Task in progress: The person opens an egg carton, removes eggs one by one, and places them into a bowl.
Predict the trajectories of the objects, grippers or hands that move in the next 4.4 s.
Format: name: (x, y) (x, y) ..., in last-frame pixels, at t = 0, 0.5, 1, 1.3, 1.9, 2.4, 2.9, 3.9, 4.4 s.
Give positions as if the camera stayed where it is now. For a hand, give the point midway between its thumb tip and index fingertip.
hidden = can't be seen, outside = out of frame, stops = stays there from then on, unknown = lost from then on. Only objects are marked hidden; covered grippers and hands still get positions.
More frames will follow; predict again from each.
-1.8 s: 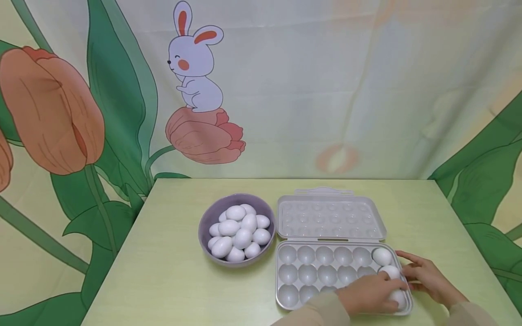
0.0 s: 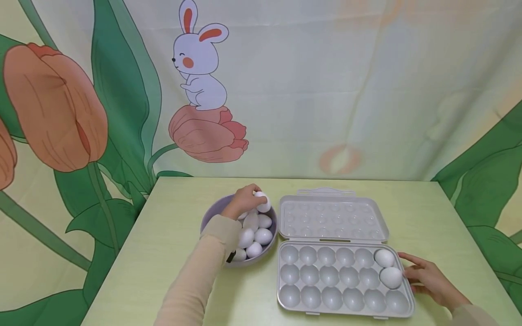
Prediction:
left hand: (257, 193) (256, 197) (257, 199) (257, 199) (257, 196) (256, 197) (255, 197) (264, 192) (313, 209)

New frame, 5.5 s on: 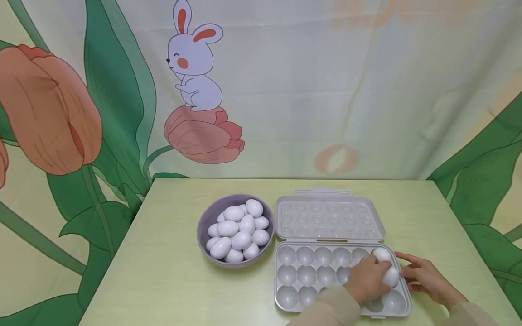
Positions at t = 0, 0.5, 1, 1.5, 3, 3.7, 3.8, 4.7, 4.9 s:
white egg: (391, 276) (392, 276) (391, 274) (380, 254) (225, 196) (218, 207) (219, 208) (219, 213) (219, 213)
left hand: (370, 264) (370, 262) (370, 263) (361, 248) (221, 197) (215, 207) stops

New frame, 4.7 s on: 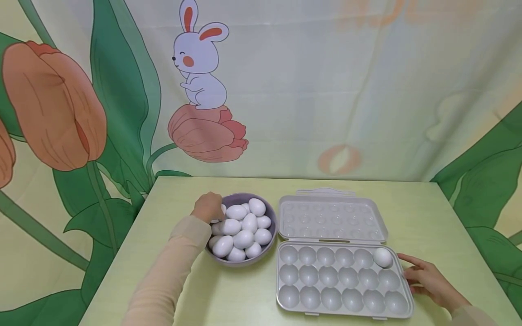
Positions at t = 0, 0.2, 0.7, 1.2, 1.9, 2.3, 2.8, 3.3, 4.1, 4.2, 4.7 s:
left hand: (218, 209) (218, 209) (219, 209) (219, 208) (220, 209) (221, 208) (221, 208) (253, 192) (355, 235) (360, 239) (365, 248)

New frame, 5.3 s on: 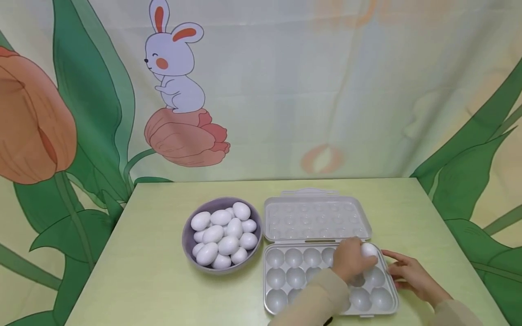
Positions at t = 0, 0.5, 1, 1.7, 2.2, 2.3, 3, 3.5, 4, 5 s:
white egg: (369, 252) (354, 228) (308, 207) (251, 215) (248, 224) (248, 225) stops
left hand: (350, 244) (337, 223) (298, 202) (246, 205) (245, 213) stops

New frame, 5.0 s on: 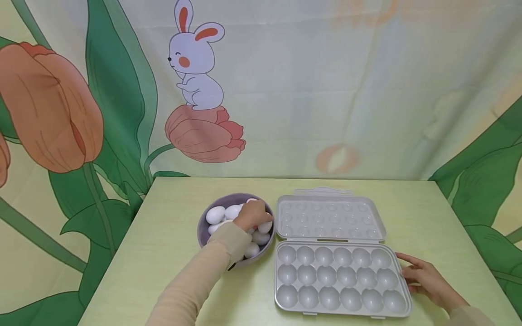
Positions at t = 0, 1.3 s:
left hand: (261, 213) (193, 175)

